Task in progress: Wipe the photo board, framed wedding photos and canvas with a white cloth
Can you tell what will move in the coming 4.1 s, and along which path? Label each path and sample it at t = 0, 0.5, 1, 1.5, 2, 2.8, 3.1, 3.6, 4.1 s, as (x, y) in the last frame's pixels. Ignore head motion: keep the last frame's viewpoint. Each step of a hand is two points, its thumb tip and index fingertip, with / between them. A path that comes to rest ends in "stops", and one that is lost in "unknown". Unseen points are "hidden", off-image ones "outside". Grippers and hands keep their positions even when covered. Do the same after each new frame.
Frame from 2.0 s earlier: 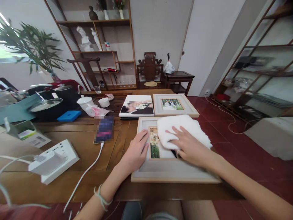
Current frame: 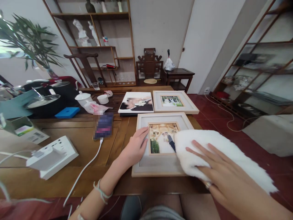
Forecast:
white fluffy cloth: (217, 158) (193, 122) (200, 160) (154, 116) (180, 117) (188, 128) (197, 165) (182, 117) (192, 163)
right hand: (210, 180)/(189, 169) (191, 133)/(179, 128) (208, 182)/(192, 171) (153, 124)/(147, 123) (184, 126)/(174, 130) (189, 143)/(178, 140) (194, 192)/(179, 183) (177, 127)/(168, 121) (200, 186)/(171, 179)

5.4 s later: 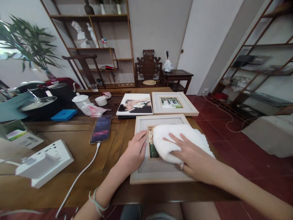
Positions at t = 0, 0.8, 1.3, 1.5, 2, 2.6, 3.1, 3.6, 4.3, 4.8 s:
white fluffy cloth: (181, 142) (186, 173) (174, 125) (170, 120) (181, 157) (166, 139) (196, 156) (200, 135) (164, 119) (188, 112)
left hand: (146, 143)/(150, 133) (146, 143)/(150, 134) (146, 143)/(150, 134) (145, 142)/(149, 133) (145, 143)/(150, 134) (144, 139)/(143, 126) (147, 141)/(150, 136) stops
right hand: (185, 161)/(166, 155) (206, 202)/(171, 198) (174, 138)/(159, 134) (171, 135)/(158, 132) (184, 197)/(164, 189) (162, 157)/(151, 154) (202, 185)/(186, 184) (201, 140)/(198, 141) (173, 128)/(159, 128) (191, 122)/(179, 117)

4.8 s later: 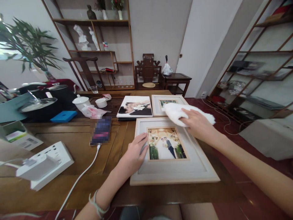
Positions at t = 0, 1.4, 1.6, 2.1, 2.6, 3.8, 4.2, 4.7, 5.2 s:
white fluffy cloth: (187, 115) (177, 137) (183, 163) (177, 127) (180, 151) (182, 167) (174, 134) (168, 155) (218, 158)
right hand: (190, 124)/(178, 120) (177, 154)/(163, 150) (193, 189)/(177, 194) (173, 139)/(164, 132) (189, 173)/(173, 175) (195, 194)/(168, 196) (168, 150)/(155, 143) (166, 182)/(154, 178) (218, 181)/(199, 176)

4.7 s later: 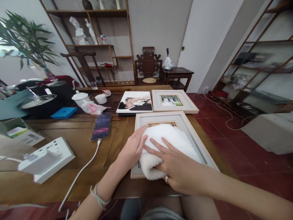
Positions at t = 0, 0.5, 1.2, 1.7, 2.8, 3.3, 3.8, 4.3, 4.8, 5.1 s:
white fluffy cloth: (168, 150) (220, 152) (182, 111) (159, 117) (184, 139) (181, 124) (188, 139) (183, 123) (180, 162) (182, 160)
left hand: (146, 136)/(147, 127) (149, 141)/(150, 133) (149, 141)/(150, 135) (148, 140)/(151, 135) (148, 140)/(151, 135) (148, 140)/(149, 135) (148, 140)/(150, 135) (148, 140)/(149, 135) (145, 138)/(149, 132) (145, 138)/(150, 133)
right hand: (166, 176)/(154, 173) (218, 175)/(200, 170) (178, 118)/(171, 113) (160, 127)/(151, 127) (181, 159)/(167, 151) (179, 139)/(163, 134) (184, 155)/(170, 148) (186, 138)/(168, 133) (175, 194)/(163, 184) (170, 187)/(164, 182)

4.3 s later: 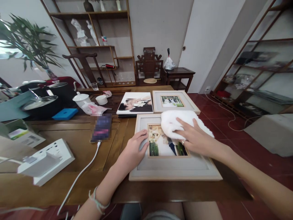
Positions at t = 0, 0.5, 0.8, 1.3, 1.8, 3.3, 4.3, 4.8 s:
white fluffy cloth: (184, 125) (181, 165) (183, 164) (196, 160) (165, 143) (158, 118) (182, 121) (191, 142)
left hand: (148, 142)/(150, 137) (145, 140)/(150, 134) (145, 140)/(150, 135) (145, 139)/(150, 135) (144, 137)/(145, 126) (148, 143)/(152, 136) stops
right hand: (187, 141)/(169, 135) (176, 199)/(163, 188) (171, 192)/(165, 186) (186, 190)/(174, 182) (156, 165)/(150, 161) (160, 127)/(151, 128) (184, 138)/(172, 132) (191, 163)/(182, 157)

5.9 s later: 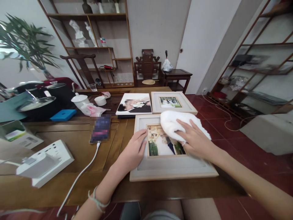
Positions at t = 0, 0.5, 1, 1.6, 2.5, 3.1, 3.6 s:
white fluffy cloth: (183, 125) (199, 171) (181, 118) (188, 172) (187, 159) (176, 115) (188, 170)
right hand: (185, 140)/(171, 132) (222, 199)/(185, 193) (183, 131)/(170, 124) (210, 207)/(177, 197) (204, 181)/(175, 178) (175, 127)/(164, 121) (204, 197)/(168, 190)

